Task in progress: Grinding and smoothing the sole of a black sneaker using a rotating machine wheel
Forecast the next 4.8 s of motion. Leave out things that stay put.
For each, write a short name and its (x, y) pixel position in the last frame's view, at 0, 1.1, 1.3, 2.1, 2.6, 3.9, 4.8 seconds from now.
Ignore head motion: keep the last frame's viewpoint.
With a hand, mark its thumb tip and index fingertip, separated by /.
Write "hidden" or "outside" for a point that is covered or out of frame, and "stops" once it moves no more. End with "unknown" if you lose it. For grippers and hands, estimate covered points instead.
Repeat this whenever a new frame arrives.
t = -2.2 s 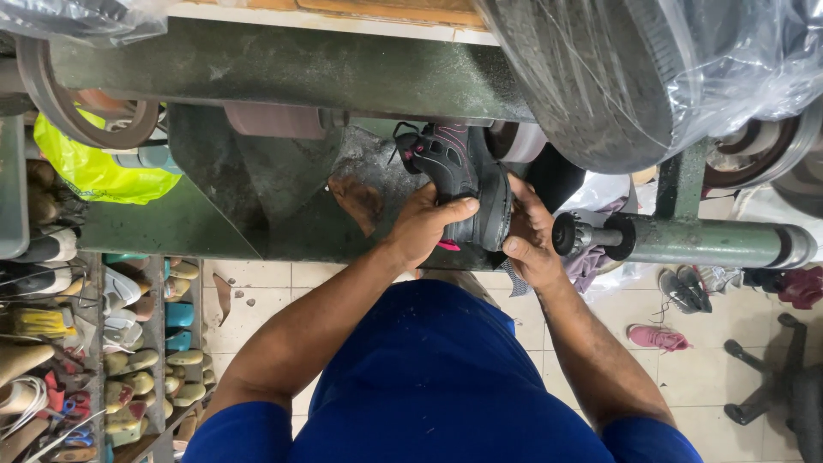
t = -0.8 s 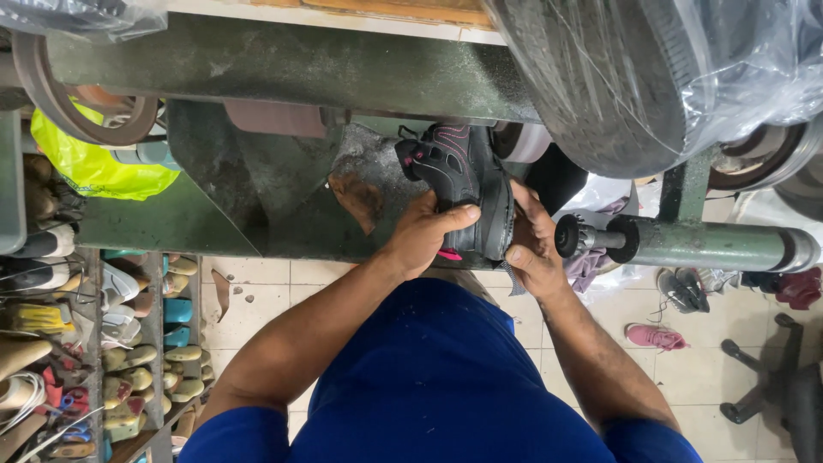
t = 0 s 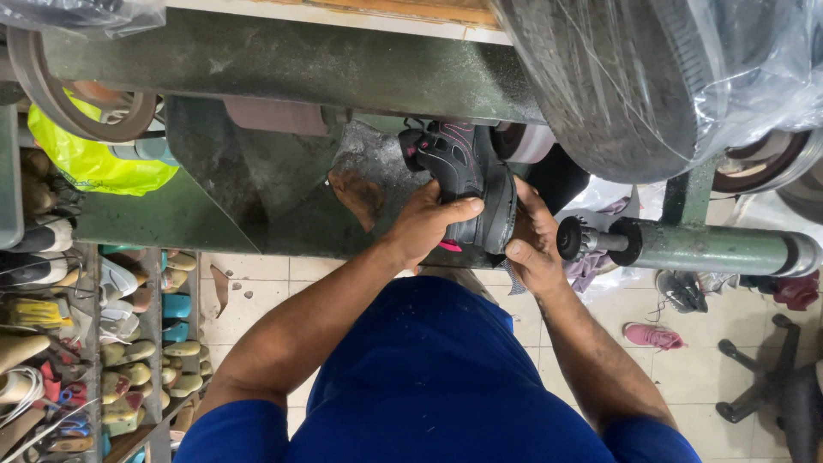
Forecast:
black sneaker with pink accents: (467, 183) (465, 173) (468, 178) (464, 164) (459, 162) (468, 199) (466, 185)
left hand: (487, 204)/(478, 194) (480, 179)/(473, 175) (482, 189)/(474, 183) (480, 165)/(468, 169) (481, 158)/(466, 162) (477, 215)/(478, 213) (477, 197)/(476, 192)
right hand: (507, 247)/(516, 174) (504, 226)/(509, 166) (506, 236)/(514, 167) (509, 200)/(502, 164) (511, 190)/(495, 161) (494, 290)/(519, 199) (497, 265)/(521, 179)

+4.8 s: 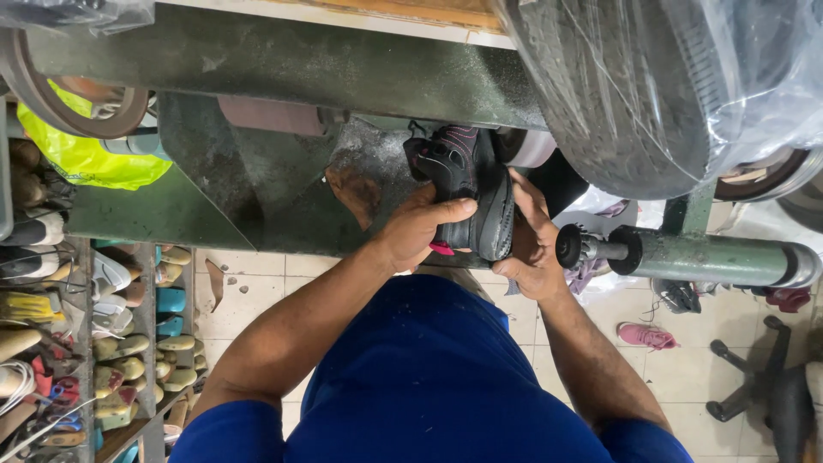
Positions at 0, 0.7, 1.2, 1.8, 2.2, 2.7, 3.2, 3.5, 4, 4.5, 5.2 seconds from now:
black sneaker with pink accents: (467, 188) (469, 186) (466, 181) (457, 164) (448, 191) (440, 201) (458, 194) (474, 186) (475, 183) (467, 177) (466, 182)
left hand: (478, 200)/(477, 194) (484, 208)/(476, 198) (481, 199)/(473, 191) (474, 162)/(462, 167) (451, 228)/(415, 201) (451, 224)/(414, 197) (456, 221)/(465, 183) (463, 215)/(477, 176) (473, 210)/(477, 167) (484, 210)/(470, 154) (483, 218)/(470, 158)
right hand: (497, 270)/(522, 183) (497, 266)/(522, 184) (494, 255)/(520, 175) (496, 216)/(500, 162) (472, 212)/(474, 194) (471, 210)/(467, 208) (475, 248)/(501, 199) (490, 243)/(516, 194) (497, 235)/(520, 186) (493, 214)/(512, 172) (494, 217)/(513, 174)

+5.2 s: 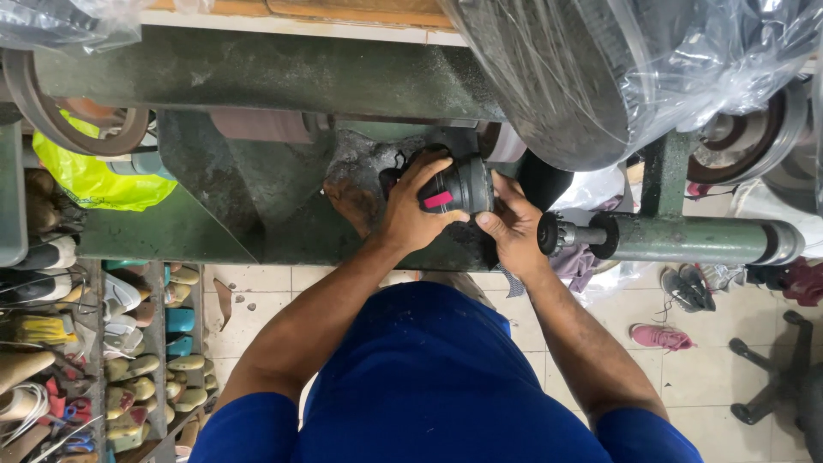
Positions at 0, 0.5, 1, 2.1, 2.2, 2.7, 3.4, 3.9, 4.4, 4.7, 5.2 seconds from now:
black sneaker with pink accents: (450, 181) (451, 182) (454, 183) (453, 187) (454, 188) (454, 194) (452, 207) (451, 210) (450, 209) (451, 211) (444, 213)
left hand: (469, 216)/(452, 157) (465, 217)/(447, 157) (471, 220)/(456, 162) (461, 218)/(447, 157) (461, 218)/(445, 157) (465, 220)/(451, 174) (466, 205)/(451, 176) (466, 221)/(456, 184) (461, 216)/(451, 181) (465, 226)/(452, 190) (461, 212)/(451, 171)

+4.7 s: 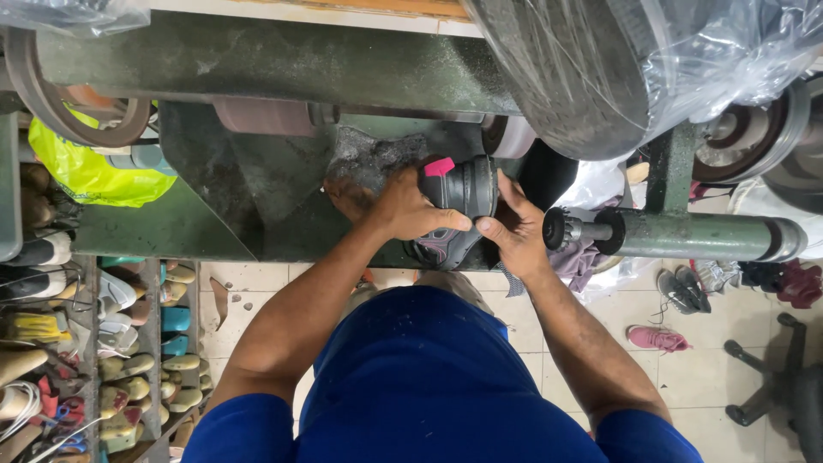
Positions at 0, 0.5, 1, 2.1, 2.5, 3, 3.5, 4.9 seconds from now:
black sneaker with pink accents: (455, 207) (447, 209) (441, 208) (439, 217) (441, 215) (440, 226) (439, 221) (429, 266)
left hand: (469, 223)/(456, 186) (465, 208)/(455, 168) (463, 196)/(456, 168) (463, 192)/(458, 169) (467, 187)/(460, 166) (461, 214)/(459, 187) (468, 189)/(462, 169) (437, 253)/(426, 213)
right hand: (479, 221)/(500, 170) (473, 204)/(491, 165) (472, 189)/(489, 157) (472, 191)/(490, 160) (473, 181)/(490, 160) (472, 218)/(497, 175) (471, 191)/(489, 159) (464, 256)/(487, 213)

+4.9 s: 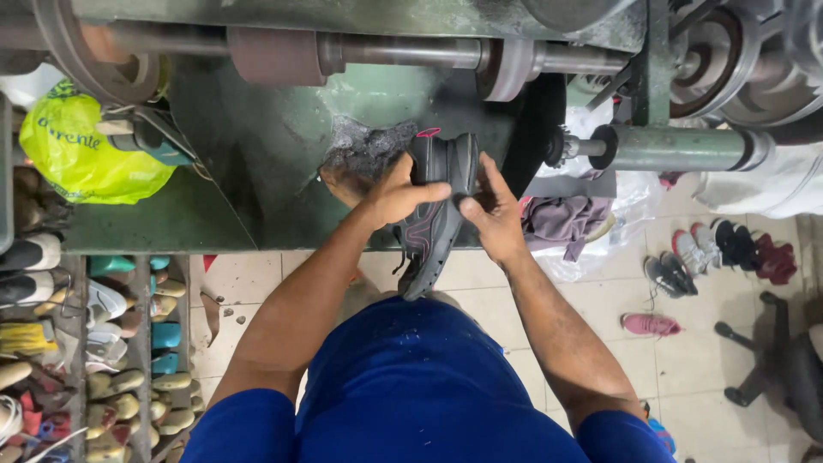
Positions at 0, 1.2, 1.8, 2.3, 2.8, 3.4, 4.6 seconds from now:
black sneaker with pink accents: (436, 212) (453, 187) (451, 189) (449, 193) (446, 185) (450, 176) (454, 185)
left hand: (444, 193)/(430, 164) (487, 109)/(467, 124) (475, 104)/(451, 123) (468, 122)/(442, 133) (473, 102)/(452, 120) (470, 82)/(451, 113) (472, 94)/(452, 120)
right hand: (469, 200)/(488, 157) (494, 139)/(494, 119) (494, 139)/(493, 118) (496, 154)/(496, 125) (494, 143)/(491, 120) (491, 113)/(482, 107) (498, 130)/(491, 113)

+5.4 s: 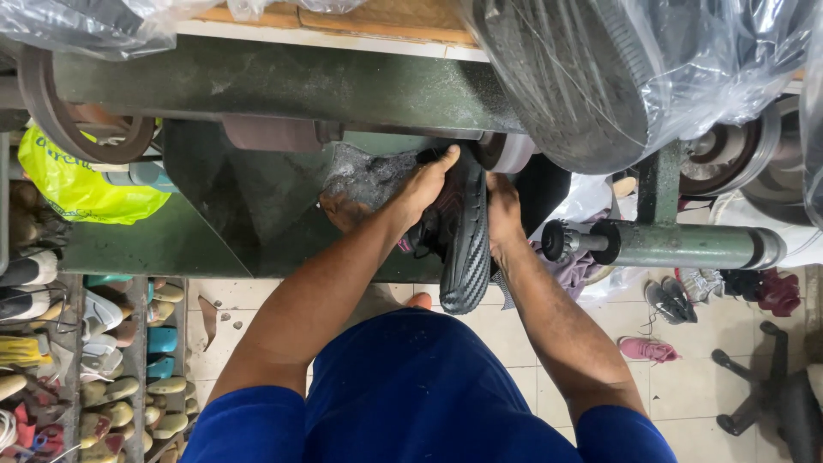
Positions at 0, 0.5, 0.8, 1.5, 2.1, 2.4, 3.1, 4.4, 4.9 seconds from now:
black sneaker with pink accents: (457, 225) (457, 246) (449, 273) (457, 259) (457, 238) (461, 228) (464, 215) (440, 298) (433, 273)
left hand: (466, 143)/(449, 167) (467, 170)/(445, 183) (468, 230)/(438, 209) (483, 206)/(462, 191) (488, 174)/(472, 181) (493, 163)/(473, 176) (473, 144)/(449, 154) (459, 266)/(433, 247) (450, 229)/(438, 223)
right hand: (485, 155)/(474, 164) (495, 186)/(484, 177) (491, 258)/(496, 218) (497, 233)/(494, 201) (491, 201)/(485, 178) (497, 186)/(489, 169) (494, 160)/(475, 172) (438, 424)/(473, 302) (397, 354)/(466, 299)

